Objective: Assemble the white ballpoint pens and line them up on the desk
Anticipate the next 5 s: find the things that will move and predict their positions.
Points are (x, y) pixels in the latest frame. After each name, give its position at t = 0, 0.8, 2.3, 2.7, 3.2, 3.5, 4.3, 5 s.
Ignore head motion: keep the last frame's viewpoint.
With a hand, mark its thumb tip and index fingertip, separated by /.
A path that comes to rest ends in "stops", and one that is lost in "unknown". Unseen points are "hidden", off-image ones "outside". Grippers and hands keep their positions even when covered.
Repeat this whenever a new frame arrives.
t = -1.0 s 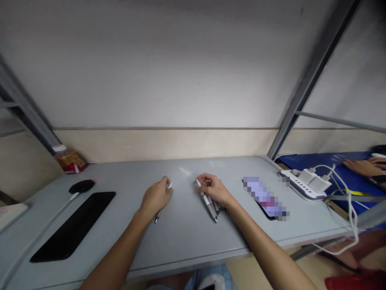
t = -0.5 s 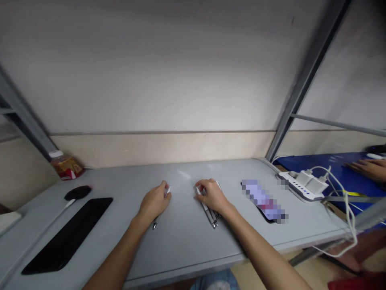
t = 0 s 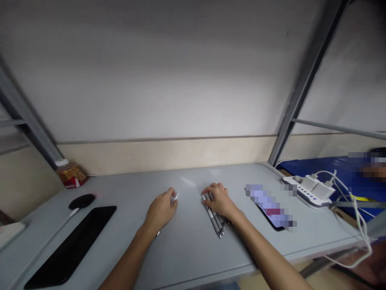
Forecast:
white ballpoint pen: (167, 214) (188, 198) (193, 189) (196, 188) (195, 196) (194, 195) (195, 200) (199, 192)
left hand: (174, 201)/(176, 198) (191, 199)/(191, 196) (183, 193)/(185, 199) (188, 190)/(190, 193) (190, 196)/(191, 201) (189, 195)/(190, 200) (191, 197)/(191, 205) (191, 196)/(195, 195)
right hand: (205, 202)/(203, 195) (192, 198)/(193, 200) (202, 188)/(199, 186) (203, 187)/(201, 184) (202, 193)/(200, 198) (201, 197)/(196, 193) (199, 199)/(195, 199) (207, 192)/(202, 192)

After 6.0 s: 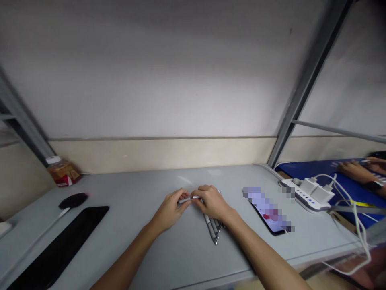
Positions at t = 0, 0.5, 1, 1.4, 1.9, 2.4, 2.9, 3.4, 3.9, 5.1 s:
white ballpoint pen: (191, 199) (191, 192) (190, 196) (191, 196) (193, 192) (209, 182) (195, 187) (191, 195) stops
left hand: (190, 199)/(190, 199) (185, 193)/(184, 200) (185, 196)/(186, 201) (186, 199)/(191, 199) (186, 197)/(192, 193) (183, 189)/(187, 184) (185, 193)/(189, 191) (187, 197)/(190, 201) (188, 197)/(191, 198) (187, 199)/(190, 197)
right hand: (196, 199)/(191, 197) (198, 192)/(195, 192) (197, 194)/(194, 195) (195, 197)/(191, 196) (199, 192)/(194, 191) (210, 173)/(205, 173) (200, 186)/(197, 186) (196, 196)/(190, 194) (194, 196)/(191, 196) (193, 199)/(191, 197)

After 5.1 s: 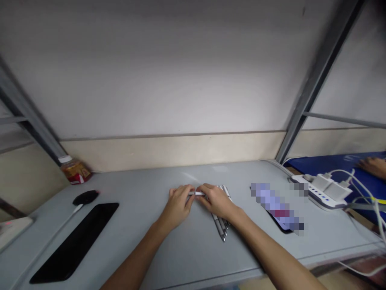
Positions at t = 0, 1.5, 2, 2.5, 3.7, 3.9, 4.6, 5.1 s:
white ballpoint pen: (195, 193) (194, 192) (205, 190) (224, 187) (209, 202) (211, 203) (213, 218) (214, 220)
left hand: (194, 196)/(196, 194) (181, 194)/(186, 200) (194, 195)/(197, 196) (192, 192)/(193, 199) stops
right hand: (200, 196)/(197, 194) (200, 194)/(200, 197) (211, 176)/(211, 177) (222, 169)/(222, 165) (201, 190)/(198, 187) (201, 191)/(200, 187) (198, 204)/(204, 195) (199, 208)/(204, 192)

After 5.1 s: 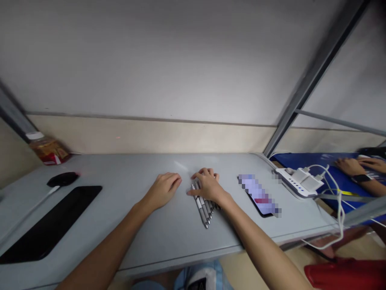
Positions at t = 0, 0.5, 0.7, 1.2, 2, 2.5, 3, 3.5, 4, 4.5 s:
bunch of white ballpoint pens: (208, 205) (207, 204) (204, 202) (206, 188) (203, 187) (199, 178) (189, 181) (189, 181) (185, 180) (183, 180)
left hand: (181, 181)/(181, 185) (181, 181)/(181, 186) (181, 181)/(180, 186) (181, 181)/(180, 187) (181, 180)/(180, 189) (193, 197)/(192, 180) (198, 203)/(198, 191) (197, 202)/(201, 186) (196, 197)/(199, 185) (197, 195)/(198, 183)
right hand: (186, 194)/(192, 180) (189, 196)/(194, 176) (191, 194)/(190, 177) (194, 196)/(184, 184) (197, 188)/(187, 181) (199, 177)/(203, 176) (188, 182)/(191, 169) (183, 186)/(193, 164) (179, 191)/(190, 162) (177, 192)/(188, 161)

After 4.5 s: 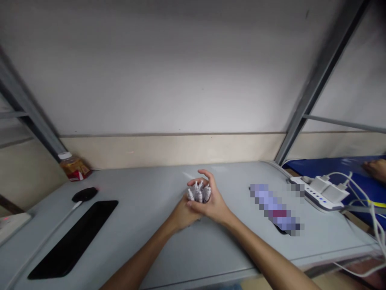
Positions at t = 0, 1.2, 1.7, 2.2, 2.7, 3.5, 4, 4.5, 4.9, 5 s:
bunch of white ballpoint pens: (198, 197) (196, 198) (196, 196) (187, 197) (178, 203) (179, 207) (178, 209) stops
white ballpoint pen: hidden hidden hidden (202, 185) (204, 192) (204, 199) (202, 205) stops
left hand: (209, 208)/(209, 195) (207, 207)/(207, 199) (207, 203)/(208, 194) (200, 194)/(197, 194) (191, 199)/(181, 195) (184, 192)/(186, 188) (178, 191)/(182, 186) (179, 191)/(180, 188) (181, 189)/(179, 185) (181, 189)/(178, 185)
right hand: (189, 205)/(199, 173) (185, 212)/(189, 178) (188, 201)/(190, 189) (202, 179)/(197, 186) (202, 180)/(199, 187) (197, 205)/(197, 205) (194, 211)/(189, 205) (194, 211)/(187, 203) stops

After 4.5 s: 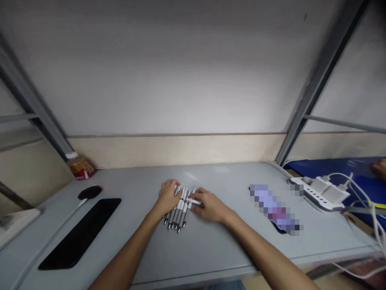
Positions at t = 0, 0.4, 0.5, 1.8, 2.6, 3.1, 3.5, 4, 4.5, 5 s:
bunch of white ballpoint pens: (179, 209) (177, 208) (177, 209) (176, 209) (174, 207) (174, 208) (174, 210) (169, 211) (167, 206) (167, 206)
white ballpoint pen: (200, 203) (200, 205) (200, 205) (199, 206) (194, 205) (213, 184) (214, 189) (212, 190) (212, 191) (199, 185)
left hand: (180, 190)/(180, 188) (182, 189)/(180, 185) (182, 188)/(179, 184) (184, 188)/(183, 188) (186, 191)/(185, 186) (190, 202)/(191, 190) (187, 200)/(189, 190) (182, 200)/(187, 190) (189, 197)/(192, 190) (189, 190)/(191, 192)
right hand: (193, 210)/(187, 202) (193, 211)/(186, 202) (193, 212)/(185, 202) (192, 214)/(184, 204) (189, 205)/(184, 199) (207, 181)/(206, 183) (208, 188)/(209, 187) (207, 188)/(206, 186) (212, 176)/(214, 178) (207, 179)/(209, 191)

